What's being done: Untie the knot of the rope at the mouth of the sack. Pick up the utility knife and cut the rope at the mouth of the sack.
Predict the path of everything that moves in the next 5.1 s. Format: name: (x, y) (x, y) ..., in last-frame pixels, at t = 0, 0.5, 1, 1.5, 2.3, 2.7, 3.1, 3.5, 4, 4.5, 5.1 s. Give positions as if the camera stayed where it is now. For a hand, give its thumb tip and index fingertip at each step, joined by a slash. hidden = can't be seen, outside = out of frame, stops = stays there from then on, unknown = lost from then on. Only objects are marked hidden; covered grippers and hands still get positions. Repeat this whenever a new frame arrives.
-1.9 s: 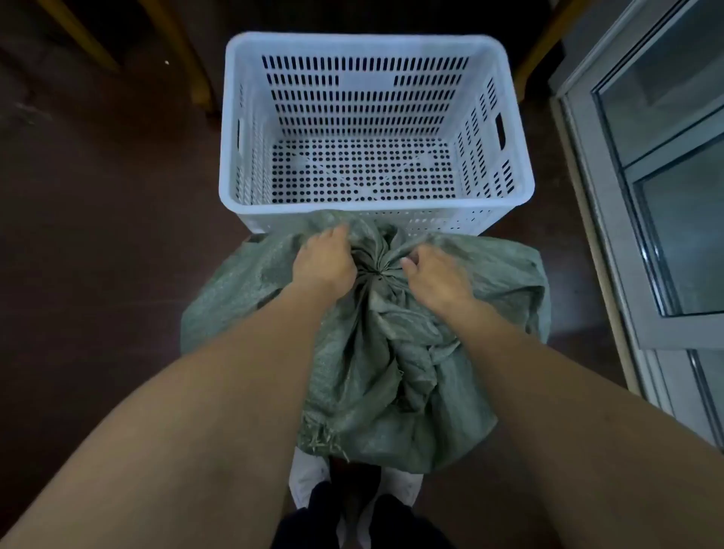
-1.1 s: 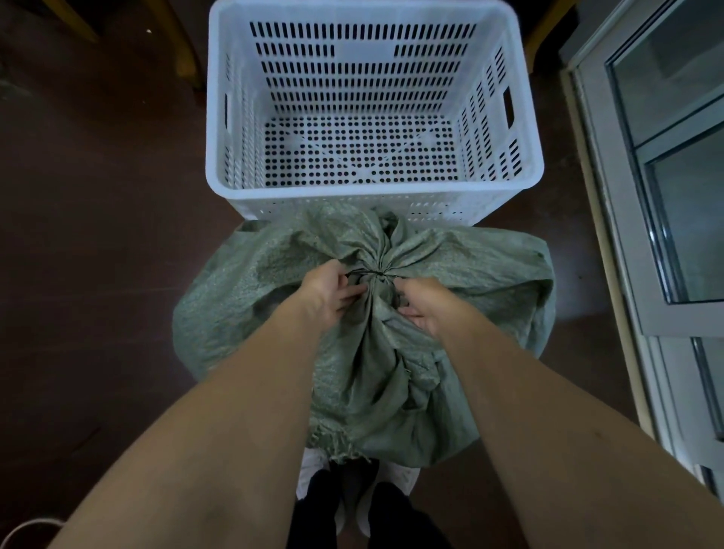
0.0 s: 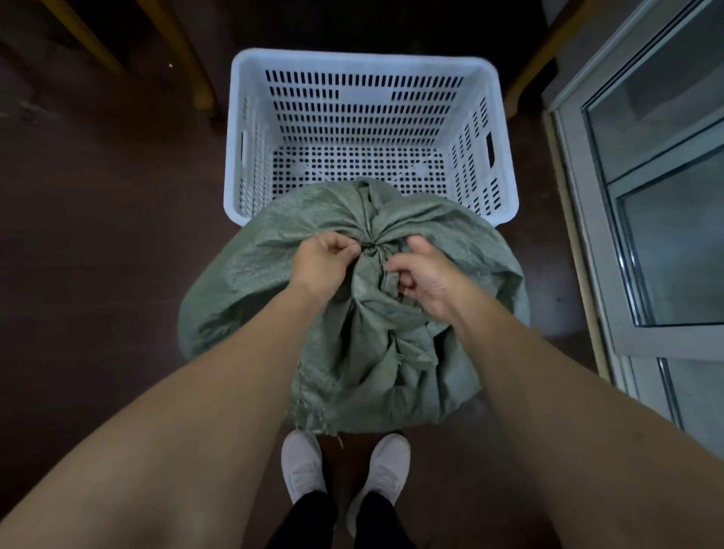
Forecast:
green woven sack: (362, 303) (347, 305) (337, 308) (337, 305) (331, 303) (337, 284) (363, 278) (365, 281) (377, 219) (340, 288) (340, 288)
thin black rope: (369, 246) (358, 255) (329, 264) (341, 259) (343, 248) (355, 217) (371, 217) (369, 225) hidden hidden hidden
left hand: (358, 249)/(361, 251) (354, 246)/(342, 255) (333, 280)/(320, 264) (335, 278)/(342, 259) (337, 244)/(337, 253) (356, 223)/(355, 219) (388, 239)/(365, 228) (353, 233)/(365, 227) (343, 181)/(328, 148) outside outside
right hand: (382, 266)/(383, 247) (372, 249)/(367, 251) (352, 240)/(344, 251) (357, 257)/(365, 255) (365, 256)/(365, 256) (383, 214)/(388, 214) (384, 194)/(391, 201) (389, 206)/(387, 215) (424, 180)/(427, 137) outside outside

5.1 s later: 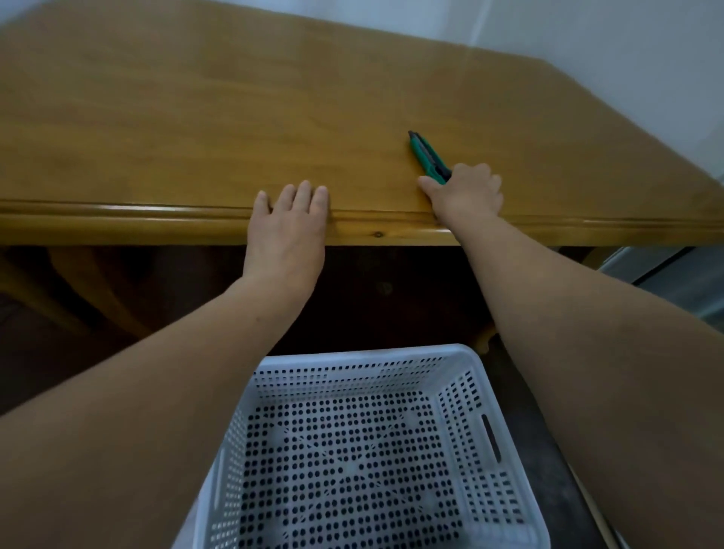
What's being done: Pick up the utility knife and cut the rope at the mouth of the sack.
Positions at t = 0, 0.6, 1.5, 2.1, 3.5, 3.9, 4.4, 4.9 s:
green utility knife: (432, 162) (409, 459) outside outside outside outside outside outside
left hand: (313, 219)/(324, 172) (354, 418)/(351, 414) outside outside outside outside outside outside
right hand: (423, 170)/(454, 178) (413, 489)/(412, 467) outside outside outside outside outside outside

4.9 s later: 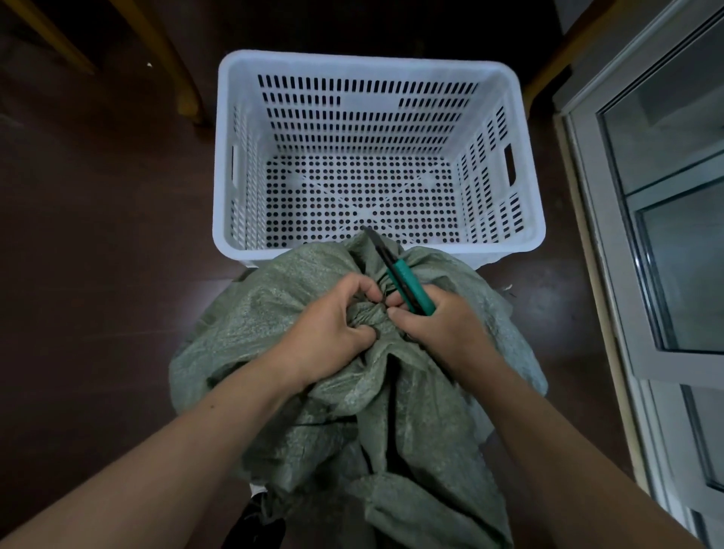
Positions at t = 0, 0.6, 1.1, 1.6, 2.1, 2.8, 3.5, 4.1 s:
green woven sack: (360, 368) (357, 367) (355, 373) (359, 377) (357, 366) (364, 365) (370, 365) (372, 355)
green utility knife: (408, 283) (401, 283) (411, 282) (414, 284) (453, 327) (467, 366) (462, 367) (460, 356)
thin black rope: (381, 303) (382, 313) (384, 310) (384, 317) (394, 295) (403, 296) (408, 297) (416, 295)
left hand: (374, 331)/(384, 301) (382, 320)/(384, 310) (385, 309)/(384, 305) (387, 319)/(387, 317) (390, 291)/(390, 298) (398, 292)/(399, 296) (405, 293)/(402, 294) (414, 288)/(414, 295)
right hand: (387, 309)/(388, 304) (390, 318)/(397, 316) (390, 315)/(393, 311) (396, 318)/(401, 318) (439, 320)/(453, 336) (442, 339)/(428, 351) (440, 344)/(435, 363) (451, 353)/(451, 324)

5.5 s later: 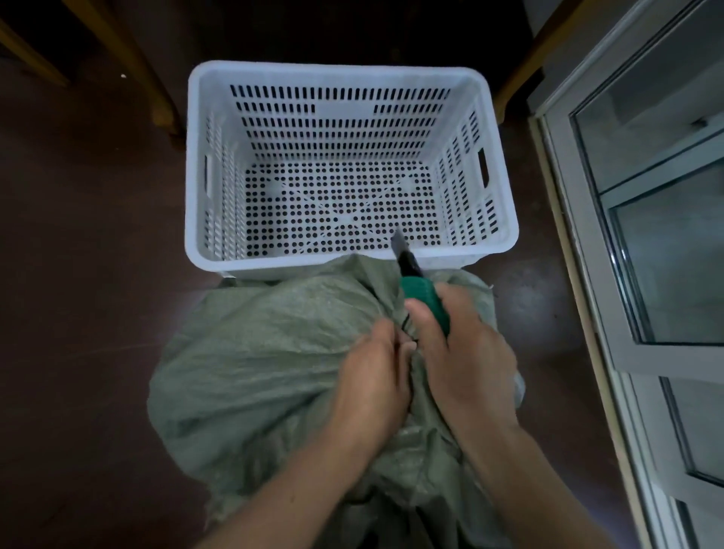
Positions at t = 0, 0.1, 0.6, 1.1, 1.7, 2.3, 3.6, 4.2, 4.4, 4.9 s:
green woven sack: (334, 391) (333, 378) (335, 365) (336, 366) (334, 367) (335, 371) (334, 381) (324, 383) stops
green utility knife: (424, 300) (435, 315) (430, 357) (432, 362) (434, 396) (436, 385) (450, 351) (436, 314) (398, 310) (391, 304)
thin black rope: (407, 334) (399, 315) (378, 295) (380, 298) (380, 307) (379, 307) (376, 314) (187, 205) (143, 236) (131, 351)
left hand: (404, 331)/(403, 344) (393, 313)/(392, 324) (369, 289)/(372, 301) (373, 292)/(374, 303) (371, 302)/(372, 306) (370, 303)/(372, 311) (367, 309)/(369, 317) (189, 209)/(186, 202) (200, 255)/(185, 231) (258, 277)/(254, 254)
right hand: (418, 303)/(430, 286) (422, 306)/(432, 289) (411, 366)/(410, 341) (405, 359)/(398, 347) (400, 367)/(386, 370) (406, 373)/(397, 370) (417, 336)/(445, 323) (425, 289)/(415, 300) (391, 290)/(383, 308) (369, 319)/(364, 291)

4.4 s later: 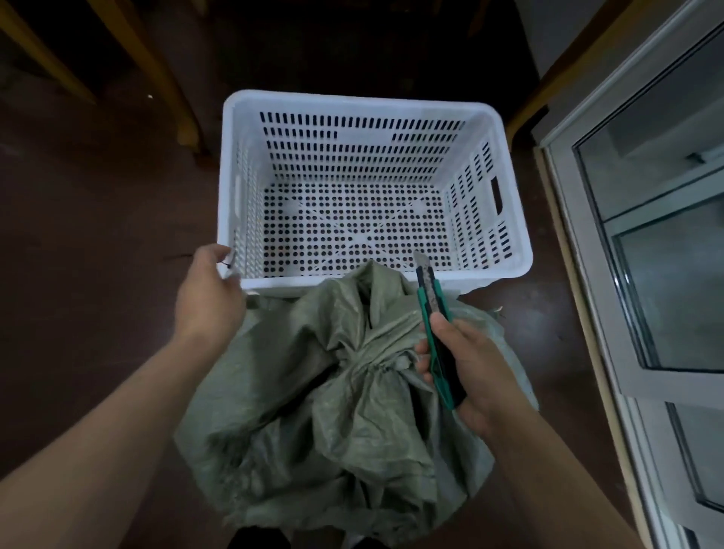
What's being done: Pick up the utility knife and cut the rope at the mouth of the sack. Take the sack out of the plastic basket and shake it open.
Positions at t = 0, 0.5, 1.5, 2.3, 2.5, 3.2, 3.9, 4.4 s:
green woven sack: (351, 402) (351, 402) (351, 402) (351, 402) (351, 402) (380, 406) (347, 369) (361, 362)
green utility knife: (438, 334) (433, 328) (517, 354) hidden hidden hidden hidden hidden
thin black rope: (198, 257) (184, 361) stops
left hand: (245, 275)/(231, 252) (298, 297)/(293, 275) (542, 379)/(537, 360) (518, 382)/(511, 361) (538, 381)/(527, 359) (369, 403)/(328, 358) (429, 375)/(390, 240) (371, 322)/(366, 318)
right hand: (430, 314)/(423, 331) (407, 341)/(402, 314) (528, 381)/(521, 372) unknown

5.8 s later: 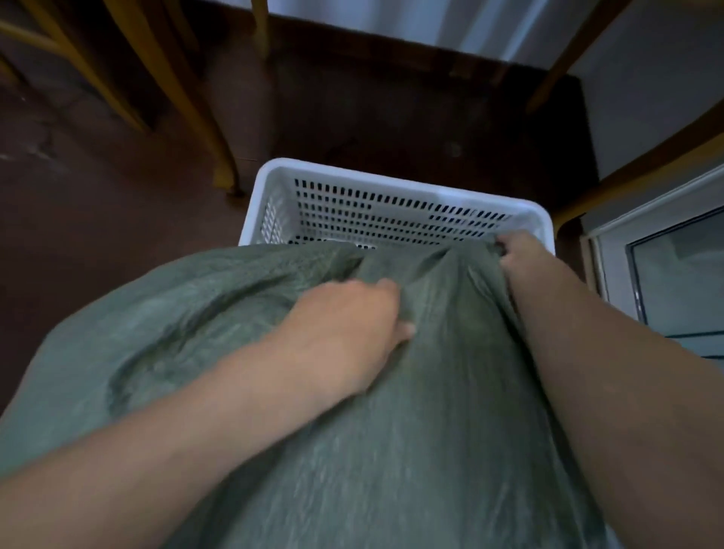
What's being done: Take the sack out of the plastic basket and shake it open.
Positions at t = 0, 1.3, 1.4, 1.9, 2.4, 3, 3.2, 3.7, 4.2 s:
green woven sack: (328, 396) (334, 371) (336, 379) (425, 293) (401, 309) (430, 312) (432, 318) (690, 229) (565, 332)
left hand: (418, 316)/(383, 299) (391, 382)/(368, 274) (378, 422)/(390, 311) (720, 43)/outside (387, 351)/(362, 232) (402, 275)/(400, 269) (408, 269)/(402, 273) unknown
right hand: (485, 232)/(471, 233) (530, 338)/(550, 296) (507, 396)/(536, 313) outside (588, 398)/(639, 316) (546, 320)/(590, 260) (572, 281)/(543, 292) outside outside

